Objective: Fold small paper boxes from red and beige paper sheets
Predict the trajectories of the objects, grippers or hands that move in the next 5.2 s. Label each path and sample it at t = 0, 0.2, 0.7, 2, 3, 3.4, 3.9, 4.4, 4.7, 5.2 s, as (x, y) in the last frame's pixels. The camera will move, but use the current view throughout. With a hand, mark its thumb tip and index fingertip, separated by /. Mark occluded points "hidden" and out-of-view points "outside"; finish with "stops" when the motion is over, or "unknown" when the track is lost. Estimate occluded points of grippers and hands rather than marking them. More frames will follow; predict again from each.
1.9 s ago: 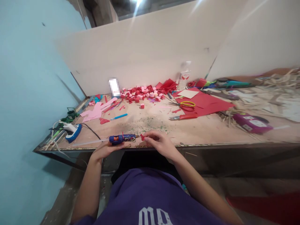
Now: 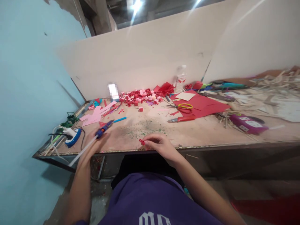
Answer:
blue hot glue gun: (103, 129) (88, 125) (93, 129) stops
small red paper bow: (142, 142) (142, 141) (142, 142) (150, 135) (145, 138) stops
small pink and red paper box: (141, 109) (141, 109) (141, 109) (141, 136) (139, 135) (140, 137) stops
left hand: (108, 133)/(107, 131) (90, 129)/(88, 123) (90, 133)/(87, 129) (143, 142)/(142, 136) (141, 142)/(141, 132) (142, 143)/(141, 135) stops
right hand: (143, 142)/(143, 143) (143, 141)/(143, 143) (143, 142)/(142, 144) (151, 134)/(151, 136) (146, 137)/(144, 138) (146, 137)/(144, 139) (146, 138)/(144, 140) stops

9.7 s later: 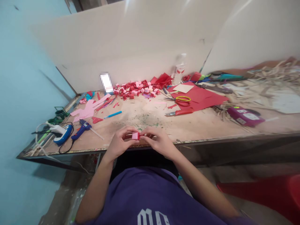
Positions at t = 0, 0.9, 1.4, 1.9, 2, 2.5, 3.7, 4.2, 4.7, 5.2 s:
left hand: (140, 141)/(138, 133) (139, 140)/(138, 132) (137, 138)/(138, 132) (140, 140)/(139, 131) (138, 138)/(139, 131) (138, 135)/(137, 131) (138, 136)/(137, 132) (138, 136)/(138, 132) (138, 138)/(137, 132) (140, 142)/(139, 133)
right hand: (142, 136)/(140, 137) (142, 135)/(140, 137) (140, 136)/(140, 137) (141, 136)/(140, 138) (141, 135)/(140, 138) (143, 133)/(140, 130) (142, 136)/(139, 134) (142, 136)/(140, 136) (141, 136)/(139, 131) (140, 136)/(141, 137)

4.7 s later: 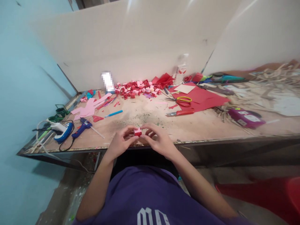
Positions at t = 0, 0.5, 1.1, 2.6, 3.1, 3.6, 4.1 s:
blue pen: (115, 112) (115, 112) (115, 112) (115, 112) (115, 112) (117, 113) (153, 139)
clear pen cap: (107, 116) (107, 116) (107, 116) (107, 116) (107, 116) (118, 125) (135, 139)
left hand: (139, 137)/(138, 131) (141, 141)/(140, 132) (140, 140)/(139, 133) (140, 141)/(141, 133) (140, 138)/(140, 126) (111, 118)/(115, 117) (138, 138)/(143, 137)
right hand: (142, 135)/(140, 130) (141, 135)/(142, 137) (142, 137)/(143, 141) unknown

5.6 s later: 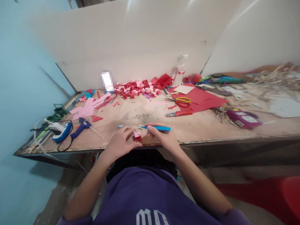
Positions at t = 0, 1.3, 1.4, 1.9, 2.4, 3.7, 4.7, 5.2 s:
blue pen: (158, 128) (148, 136) (148, 136) (146, 136) stops
left hand: (138, 141)/(136, 130) (135, 137)/(138, 133) stops
right hand: (147, 125)/(146, 128) (139, 135)/(138, 136) (139, 135)/(138, 136) (138, 136)/(137, 136) stops

